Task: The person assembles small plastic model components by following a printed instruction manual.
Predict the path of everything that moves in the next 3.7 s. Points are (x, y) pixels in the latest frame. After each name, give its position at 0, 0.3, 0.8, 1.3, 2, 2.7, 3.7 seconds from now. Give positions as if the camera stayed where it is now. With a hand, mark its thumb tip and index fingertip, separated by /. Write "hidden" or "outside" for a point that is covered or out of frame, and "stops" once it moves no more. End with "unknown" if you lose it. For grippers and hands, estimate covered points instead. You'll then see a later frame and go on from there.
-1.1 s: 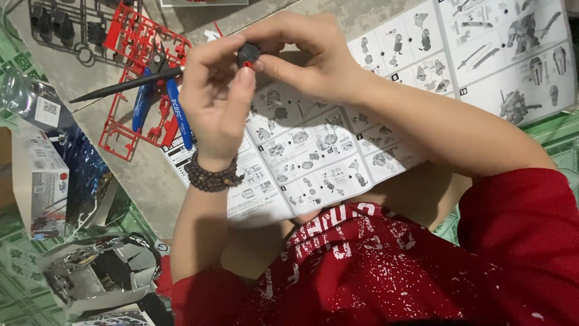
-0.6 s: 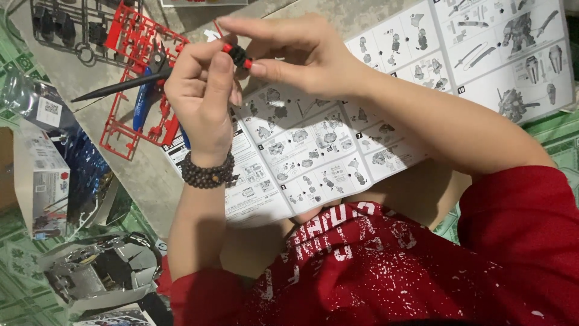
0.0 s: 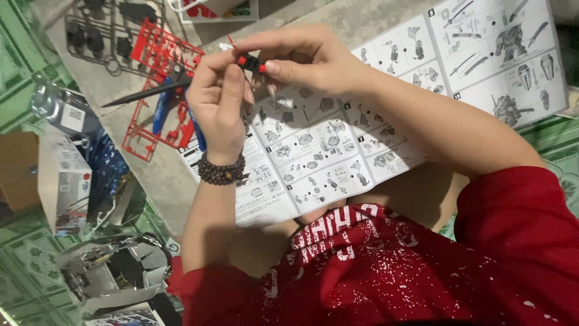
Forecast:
small black and red model part: (252, 63) (252, 57) (251, 53) (247, 47) (246, 40) (250, 36) (257, 50)
left hand: (235, 69)/(238, 54) (242, 73)/(240, 53) (246, 70)/(241, 53) (234, 70)/(236, 43) (245, 62)/(237, 31) (250, 54)/(240, 31) (260, 64)/(248, 43)
right hand: (268, 74)/(243, 46) (273, 62)/(246, 40) (270, 60)/(252, 31) (266, 51)/(250, 35) (265, 47)/(251, 30) (270, 42)/(269, 30) (269, 47)/(266, 46)

